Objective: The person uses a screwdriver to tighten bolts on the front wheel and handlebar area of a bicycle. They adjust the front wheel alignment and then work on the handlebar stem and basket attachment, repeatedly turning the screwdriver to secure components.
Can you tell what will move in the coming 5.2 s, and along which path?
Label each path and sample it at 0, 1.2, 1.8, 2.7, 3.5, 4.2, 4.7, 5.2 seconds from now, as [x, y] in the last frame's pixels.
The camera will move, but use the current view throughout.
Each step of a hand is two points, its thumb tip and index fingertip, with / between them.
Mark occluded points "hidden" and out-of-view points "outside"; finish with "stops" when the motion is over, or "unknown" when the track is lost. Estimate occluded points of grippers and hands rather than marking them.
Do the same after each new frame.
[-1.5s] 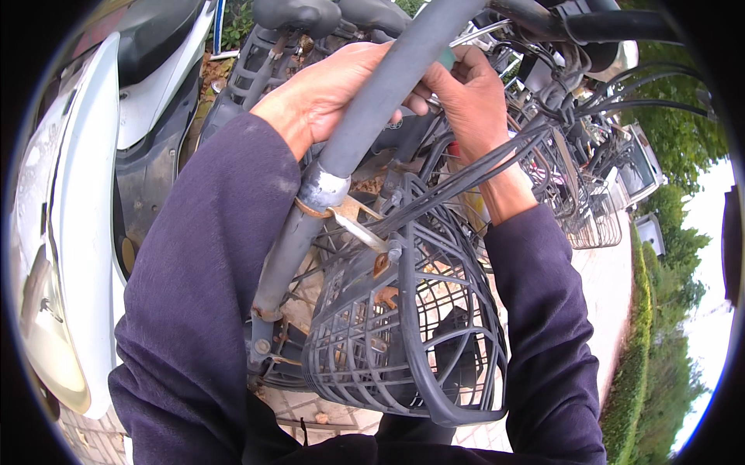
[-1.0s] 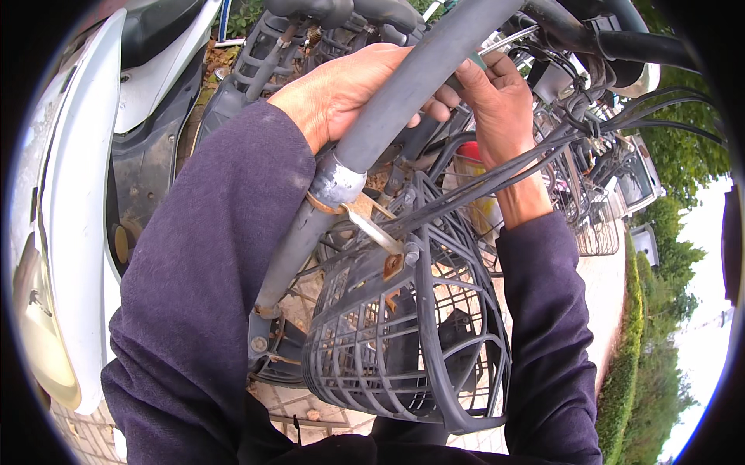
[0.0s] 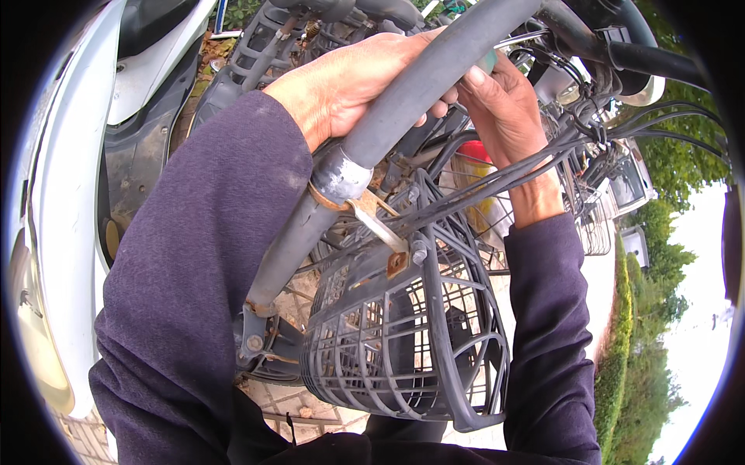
green-handled screwdriver: [488, 60] hidden [440, 10] hidden hidden hidden hidden [444, 18]
left hand: [450, 40]/[465, 71] [445, 13]/[461, 63] [447, 9]/[464, 57] [442, 11]/[457, 53] [441, 9]/[457, 60] [446, 2]/[460, 56] outside/[458, 50] outside/[458, 51]
right hand: [470, 67]/[455, 49] [469, 57]/[456, 33] [468, 51]/[458, 29] [461, 41]/[455, 18] [468, 45]/[460, 27] [448, 35]/[447, 20] [456, 32]/[450, 16] [465, 35]/[448, 14]

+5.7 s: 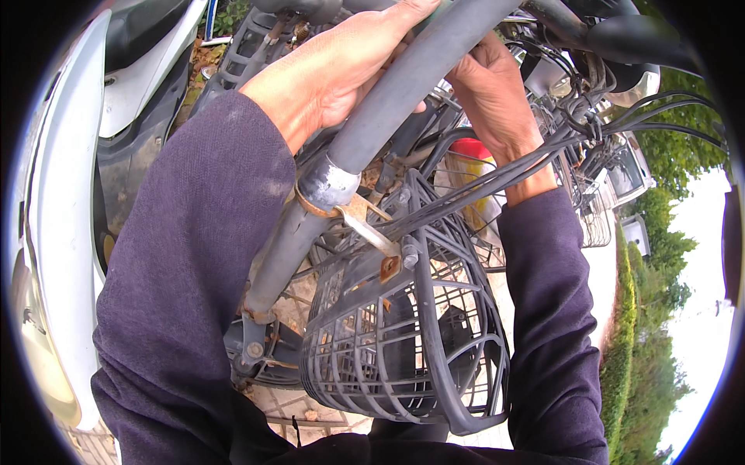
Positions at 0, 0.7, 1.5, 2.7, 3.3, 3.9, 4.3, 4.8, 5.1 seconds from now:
left hand: outside/[447, 51] [439, 5]/[453, 49] outside/[452, 54] outside/[450, 53] [433, 6]/[449, 54] outside/[453, 43] outside/[454, 42] outside/[457, 33] outside/[461, 41]
right hand: [449, 41]/[438, 22] [457, 43]/[443, 24] [454, 41]/[447, 25] [443, 37]/[437, 19] [440, 41]/[439, 25] [453, 36]/[441, 21] [455, 77]/[453, 55] [643, 56]/[625, 44] [628, 27]/[605, 15]

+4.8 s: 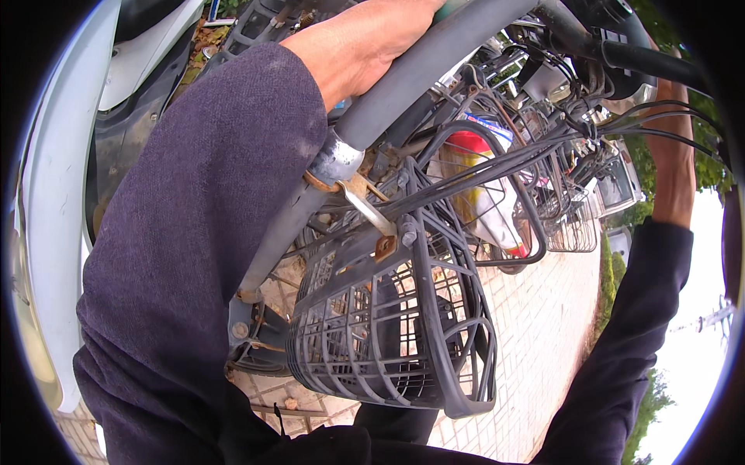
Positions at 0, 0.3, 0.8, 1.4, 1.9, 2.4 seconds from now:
left hand: outside/[467, 30] outside/[470, 38] outside/[476, 45] outside/[475, 31] stops
right hand: [644, 71]/[627, 59] [632, 43]/[611, 30] [644, 47]/[620, 29] [646, 50]/[619, 28] [649, 53]/[619, 27] [657, 55]/[624, 24]

